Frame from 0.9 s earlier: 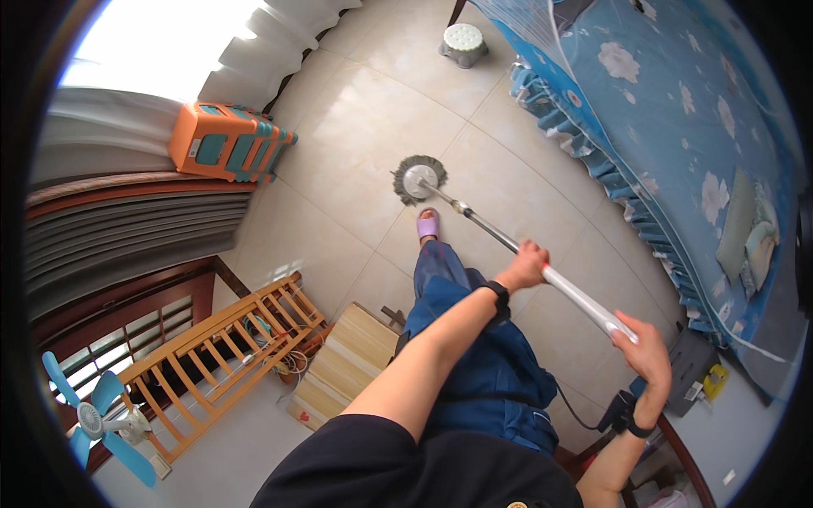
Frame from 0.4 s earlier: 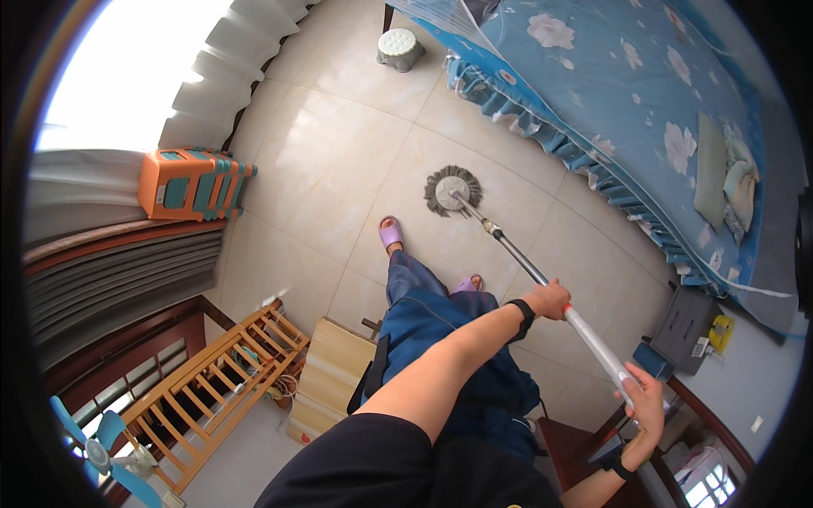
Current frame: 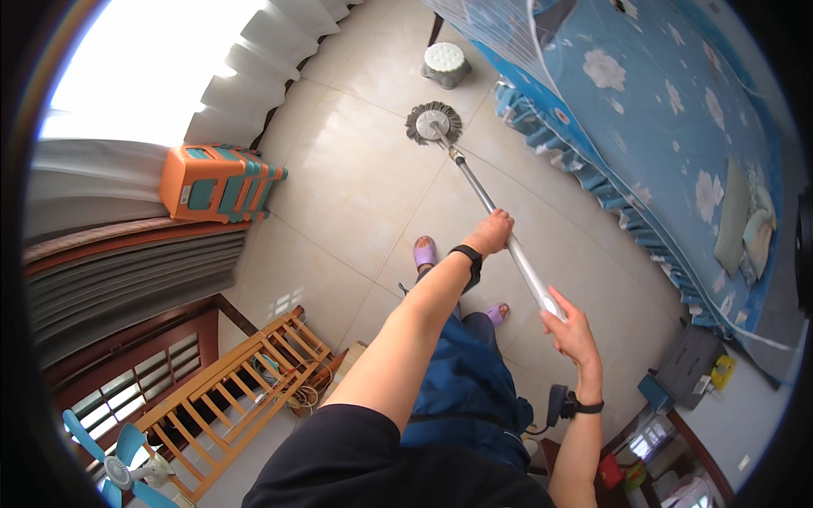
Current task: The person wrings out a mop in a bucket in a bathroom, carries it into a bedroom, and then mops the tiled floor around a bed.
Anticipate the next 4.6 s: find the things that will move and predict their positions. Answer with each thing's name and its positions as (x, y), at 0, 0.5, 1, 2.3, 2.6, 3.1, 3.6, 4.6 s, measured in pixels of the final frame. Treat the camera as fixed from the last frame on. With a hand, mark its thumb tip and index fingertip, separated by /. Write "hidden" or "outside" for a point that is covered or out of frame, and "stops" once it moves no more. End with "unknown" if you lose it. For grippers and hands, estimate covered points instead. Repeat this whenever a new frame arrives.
spin mop with round gray head and silver-white handle: (480, 192) (351, 161) (336, 231) (333, 138) (280, 208) (252, 288) (296, 242) (306, 310)
left hand: (503, 243)/(507, 229) (403, 195)/(402, 182) (413, 227)/(403, 222) (409, 145)/(398, 135) (344, 189)/(333, 185) (294, 266)/(277, 264) (347, 189)/(338, 194) (341, 257)/(336, 260)
right hand: (544, 315)/(551, 290) (424, 225)/(428, 199) (431, 209)/(419, 191) (423, 140)/(414, 120) (335, 173)/(324, 161) (269, 253)/(263, 248) (326, 142)/(313, 150) (278, 238)/(271, 242)

